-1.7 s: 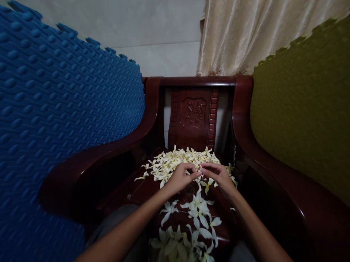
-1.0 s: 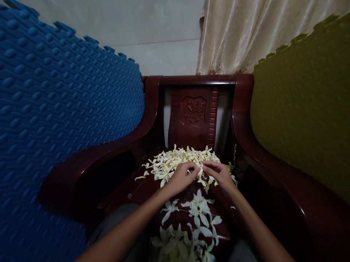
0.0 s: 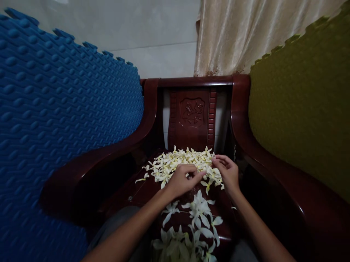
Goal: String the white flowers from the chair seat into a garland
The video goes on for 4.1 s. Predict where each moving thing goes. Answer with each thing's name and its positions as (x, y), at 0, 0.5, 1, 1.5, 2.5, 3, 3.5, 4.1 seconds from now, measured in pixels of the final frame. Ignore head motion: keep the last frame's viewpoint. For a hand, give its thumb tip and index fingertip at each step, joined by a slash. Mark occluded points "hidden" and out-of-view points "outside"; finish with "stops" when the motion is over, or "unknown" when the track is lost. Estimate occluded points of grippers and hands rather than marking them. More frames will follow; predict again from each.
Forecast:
white flower: hidden (200, 172) (199, 180) (199, 177) (200, 179) (199, 171) (200, 171) hidden
left hand: (204, 172)/(194, 182) (203, 171)/(201, 171) (204, 172)/(201, 174) (202, 169)/(201, 174) (202, 169)/(199, 175) (199, 166)/(197, 173) (200, 168)/(199, 174) (202, 178)/(200, 184)
right hand: (212, 159)/(214, 156) (203, 167)/(201, 165) (202, 168)/(201, 166) (202, 168)/(201, 165) (202, 167)/(201, 168) (203, 165)/(199, 169) (201, 172)/(200, 168) (212, 161)/(212, 162)

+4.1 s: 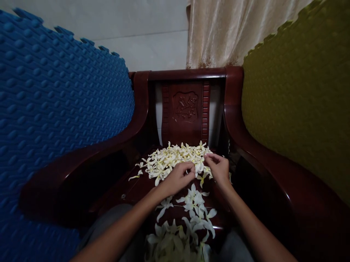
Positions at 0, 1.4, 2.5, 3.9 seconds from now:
left hand: (194, 172)/(192, 178) (194, 164)/(194, 170) (195, 170)/(188, 181) (194, 173)/(193, 175)
right hand: (204, 155)/(205, 156) (196, 162)/(194, 165) (210, 153)/(210, 154) (189, 172)/(192, 172)

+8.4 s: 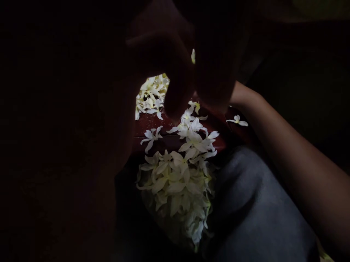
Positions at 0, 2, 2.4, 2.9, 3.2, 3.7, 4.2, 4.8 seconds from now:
right hand: (189, 94)/(191, 89) (207, 84)/(204, 87) (205, 85)/(203, 87) (205, 86)/(202, 89) (208, 86)/(206, 89) (204, 98)/(200, 98) (182, 76)/(189, 99) (172, 64)/(186, 95)

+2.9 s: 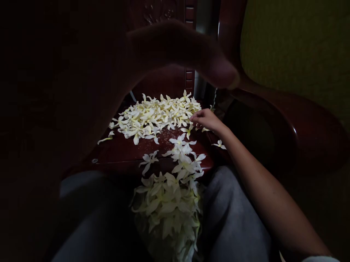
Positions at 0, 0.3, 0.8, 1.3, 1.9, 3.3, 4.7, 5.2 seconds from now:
right hand: (192, 120)/(191, 122) (195, 119)/(194, 120) (193, 127)/(190, 127) (175, 119)/(180, 132) (168, 118)/(177, 133) (173, 112)/(171, 113) (176, 110)/(179, 113) (209, 69)/(214, 73)

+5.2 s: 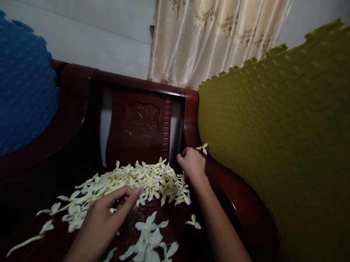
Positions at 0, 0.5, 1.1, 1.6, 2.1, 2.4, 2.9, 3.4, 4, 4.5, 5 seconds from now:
white flower: (203, 148) (187, 164) (142, 206) (135, 221) (137, 215) (140, 214) (145, 212) (154, 203) (139, 211) (143, 207) (141, 209)
left hand: (143, 193)/(136, 206) (132, 190)/(124, 208) (137, 209)/(139, 200) (138, 207)/(137, 205) (137, 209)/(126, 218) (138, 211)/(125, 226) (145, 209)/(134, 223) (144, 208)/(145, 198) (139, 209)/(135, 191) (143, 208)/(139, 205) (143, 211)/(141, 213)

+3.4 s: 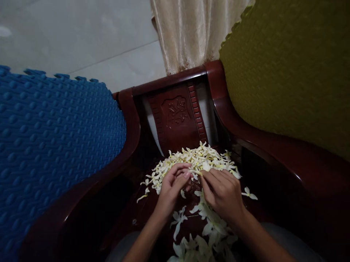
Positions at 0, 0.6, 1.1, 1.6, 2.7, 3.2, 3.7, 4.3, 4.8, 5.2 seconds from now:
white flower: (199, 172) (189, 177) (191, 175) (191, 176) hidden hidden hidden hidden hidden hidden
white flower: hidden hidden hidden hidden (212, 170) (207, 183) (197, 194) (198, 198) (199, 195) (201, 201)
cluster of white flowers: (211, 218) (211, 218) (211, 218) (211, 218) (217, 215) (207, 258) stops
left hand: (191, 174)/(191, 168) (188, 175)/(183, 164) (191, 174)/(189, 173) (192, 177)/(191, 179) (214, 199)/(211, 185) (204, 203)/(201, 201) (200, 185)/(201, 187) (201, 186)/(197, 185) (200, 185)/(197, 182) (201, 187)/(194, 188)
right hand: (204, 176)/(199, 176) (195, 183)/(190, 176) (195, 184)/(192, 178) (191, 182)/(192, 179) (212, 166)/(213, 168) (210, 177)/(210, 178) (200, 190)/(201, 187) (198, 193)/(201, 183) (198, 190)/(202, 187) (198, 192)/(198, 188)

